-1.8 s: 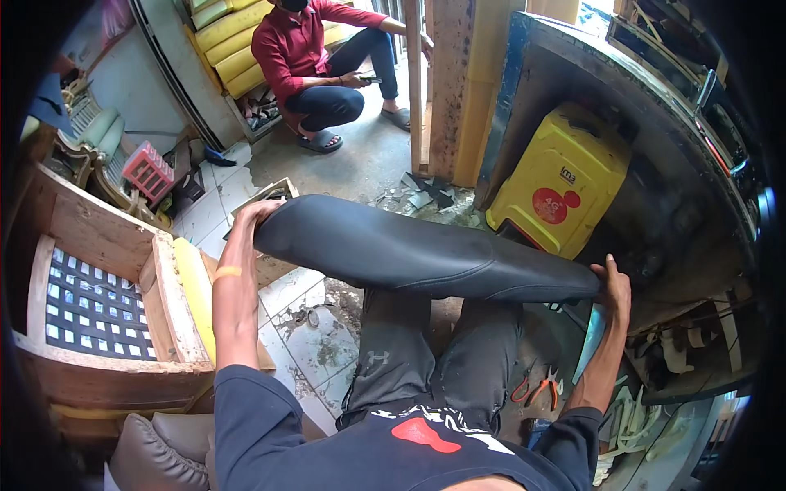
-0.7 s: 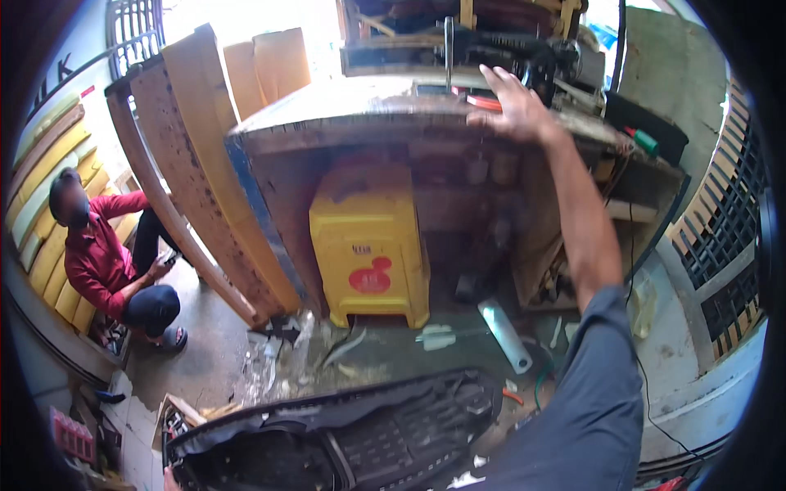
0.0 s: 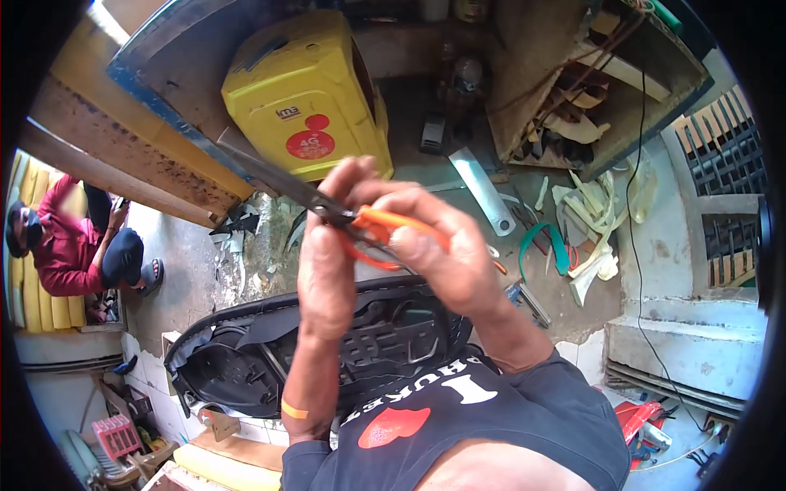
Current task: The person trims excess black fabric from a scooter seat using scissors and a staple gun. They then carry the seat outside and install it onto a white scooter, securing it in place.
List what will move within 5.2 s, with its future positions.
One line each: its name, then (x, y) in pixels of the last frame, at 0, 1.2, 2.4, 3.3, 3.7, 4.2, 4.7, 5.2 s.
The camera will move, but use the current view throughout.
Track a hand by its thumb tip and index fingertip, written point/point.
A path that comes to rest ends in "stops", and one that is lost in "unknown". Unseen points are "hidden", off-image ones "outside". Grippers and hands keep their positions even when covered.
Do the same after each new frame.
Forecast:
black scooter seat: (313, 350) (329, 343) (318, 357) (321, 355) (321, 354) (316, 349) (310, 348) (294, 353)
large orange-handled scissors: (344, 218) (491, 375) (521, 339) (511, 349) (508, 341) (511, 335) (483, 328) (452, 319)
left hand: (301, 229)/(330, 166) (427, 304)/(424, 290) (465, 353)/(461, 343) (463, 359)/(464, 343) (467, 357)/(467, 339) (472, 357)/(472, 345) (474, 361)/(475, 349) (482, 364)/(482, 355)
right hand: (406, 237)/(368, 212) (493, 388)/(487, 382) (532, 350)/(528, 350) (523, 350)/(511, 366) (513, 348)/(512, 353) (522, 348)/(520, 347) (497, 345)/(493, 336) (463, 337)/(467, 324)

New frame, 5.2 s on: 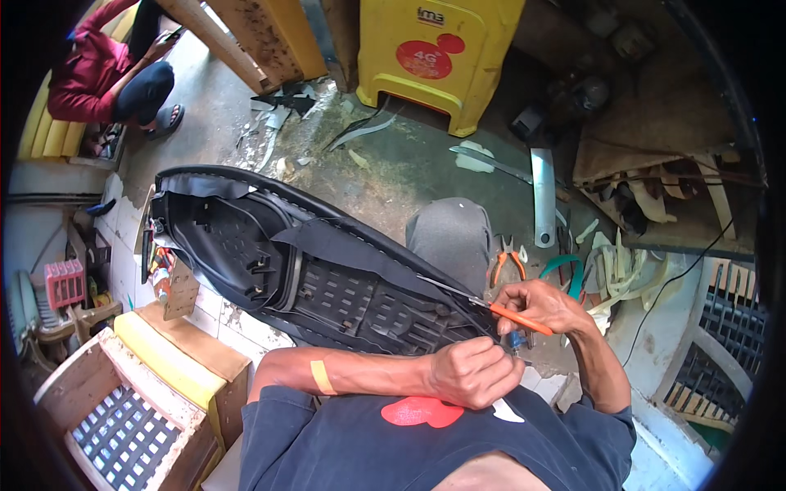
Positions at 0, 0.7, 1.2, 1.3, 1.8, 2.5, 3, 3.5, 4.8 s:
black scooter seat: (317, 270) (300, 257) (292, 265) (292, 264) (296, 260) (293, 262) (285, 272) (278, 274) (267, 273)
large orange-handled scissors: (489, 306) (489, 284) (476, 273) (475, 276) (458, 279) (431, 267) (408, 264) (413, 272) (370, 248)
left hand: (509, 367)/(518, 360) (517, 375)/(517, 369) (509, 373)/(513, 368) (506, 378)/(509, 375) (484, 402)/(488, 399) (418, 335)/(419, 317) (340, 270)/(342, 256) (340, 280)/(340, 267) (324, 247)/(317, 240)
right hand: (494, 330)/(498, 317) (496, 313)/(504, 295) (491, 302)/(497, 287) (487, 306)/(495, 290) (461, 309)/(478, 295) (432, 291)/(451, 288) (405, 286)/(428, 285) (412, 295)/(435, 293) (370, 270)/(400, 271)

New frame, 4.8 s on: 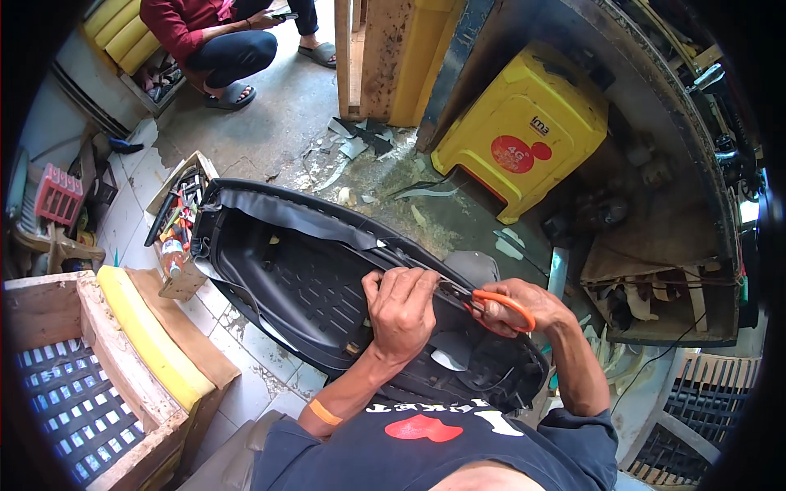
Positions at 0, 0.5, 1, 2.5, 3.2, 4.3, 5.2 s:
black scooter seat: (366, 292) (363, 295) (360, 297) (380, 314) (369, 307) (365, 301) (359, 300)
large orange-handled scissors: (472, 296) (468, 291) (473, 294) (486, 306) (455, 282) (443, 270) (428, 257)
left hand: (433, 285)/(437, 276) (434, 292)/(437, 286) (439, 300)/(440, 296) (374, 272)/(370, 264) (380, 288)/(368, 272) (390, 217)/(384, 218) (400, 221)/(392, 225)
right hand: (479, 312)/(483, 320) (478, 304)/(478, 312) (489, 306)/(478, 309) (499, 321)/(489, 323) (465, 298)/(469, 303) (450, 292)/(465, 268) (437, 276)/(451, 252)

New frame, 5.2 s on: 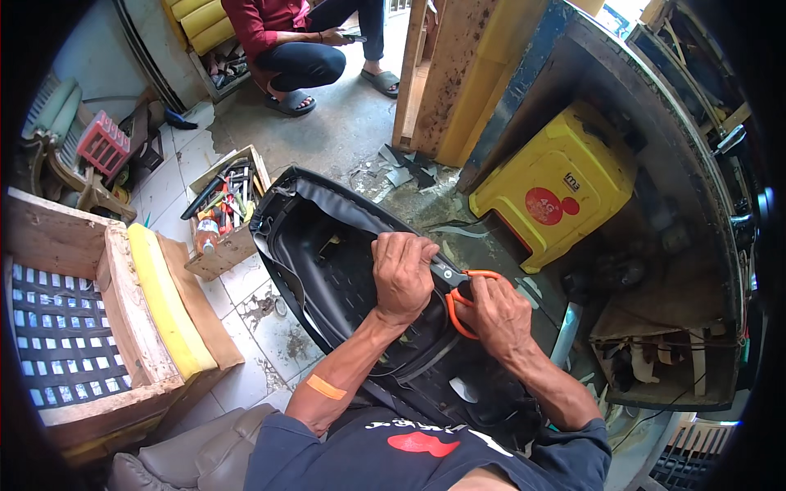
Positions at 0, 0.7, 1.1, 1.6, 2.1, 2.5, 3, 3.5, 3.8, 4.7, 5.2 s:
black scooter seat: (387, 307) (382, 253) (450, 256) (485, 277) (490, 278) (494, 282) (502, 283) (465, 281) (471, 275) (489, 279) (497, 303)
large orange-handled scissors: (454, 282) (429, 269) (496, 333) (488, 365) (483, 355) (485, 354) (520, 319) (513, 348) (512, 336) (553, 292) (520, 371)
left hand: (438, 243)/(430, 246) (407, 113)/(405, 129) (496, 290)/(484, 298) (521, 286)/(507, 294) (524, 300)/(506, 308) (526, 301)/(508, 311) (525, 311)/(508, 321) (523, 273)/(505, 259) (527, 262)/(518, 269) (535, 297)/(524, 304) (541, 308)/(537, 285)
right hand: (459, 301)/(476, 281) (423, 256)/(442, 249) (480, 339)/(485, 330) (498, 379)/(467, 380) (491, 364)/(461, 368) (494, 367)/(464, 369) (531, 324)/(503, 333) (521, 359)/(491, 363) (519, 349)/(489, 355) (570, 303)/(534, 311) (521, 385)/(499, 384)

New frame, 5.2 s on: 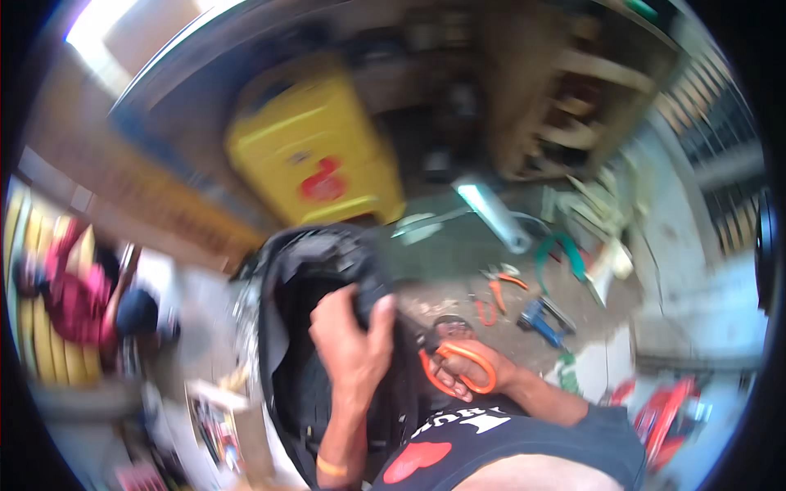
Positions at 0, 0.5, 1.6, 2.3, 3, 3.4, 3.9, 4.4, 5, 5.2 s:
black scooter seat: (332, 362) (428, 250) (323, 379) (321, 380) (327, 384) (332, 388) (334, 387) (339, 386) (343, 389) (344, 392)
large orange-handled scissors: (436, 349) hidden (427, 369) (426, 369) (423, 356) (441, 359) (451, 357) (462, 360) (473, 350) (472, 351)
left hand: (372, 306)/(347, 297) (446, 262)/(431, 258) (358, 317)/(358, 320) (365, 321)/(368, 337) (388, 336)/(377, 356) (421, 354)/(408, 358) (434, 370)/(424, 368) (424, 384)/(427, 376) (454, 389)/(454, 379) (440, 394)/(439, 385)

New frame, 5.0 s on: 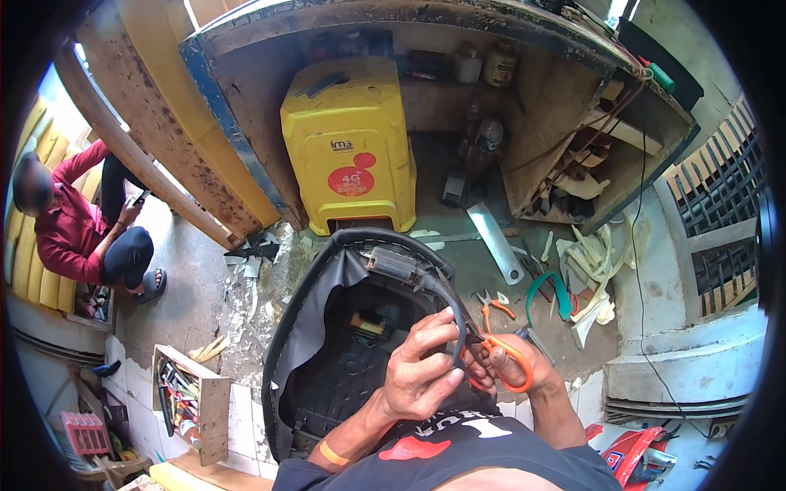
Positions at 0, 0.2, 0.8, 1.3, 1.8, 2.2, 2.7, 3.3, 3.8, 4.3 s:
large orange-handled scissors: (479, 344) (476, 345) (485, 361) (489, 364) (471, 350) (469, 353) (472, 347) (519, 317) (481, 355) (480, 356)
left hand: (458, 375)/(458, 366) (445, 377)/(444, 369) (466, 383)/(474, 372) (470, 373)/(479, 360) (426, 304)/(408, 304) (425, 293)/(415, 300) (439, 306)/(433, 311) (472, 369)/(459, 374) (419, 293)/(414, 288) (394, 279)/(390, 276)
right hand: (497, 351)/(469, 367) (491, 358)/(474, 372) (510, 369)/(471, 381) (513, 369)/(477, 385) (499, 366)/(462, 375) (497, 369)/(461, 377) (507, 360)/(461, 372) (513, 336)/(489, 333) (485, 357)/(496, 351) (506, 349)/(516, 339)

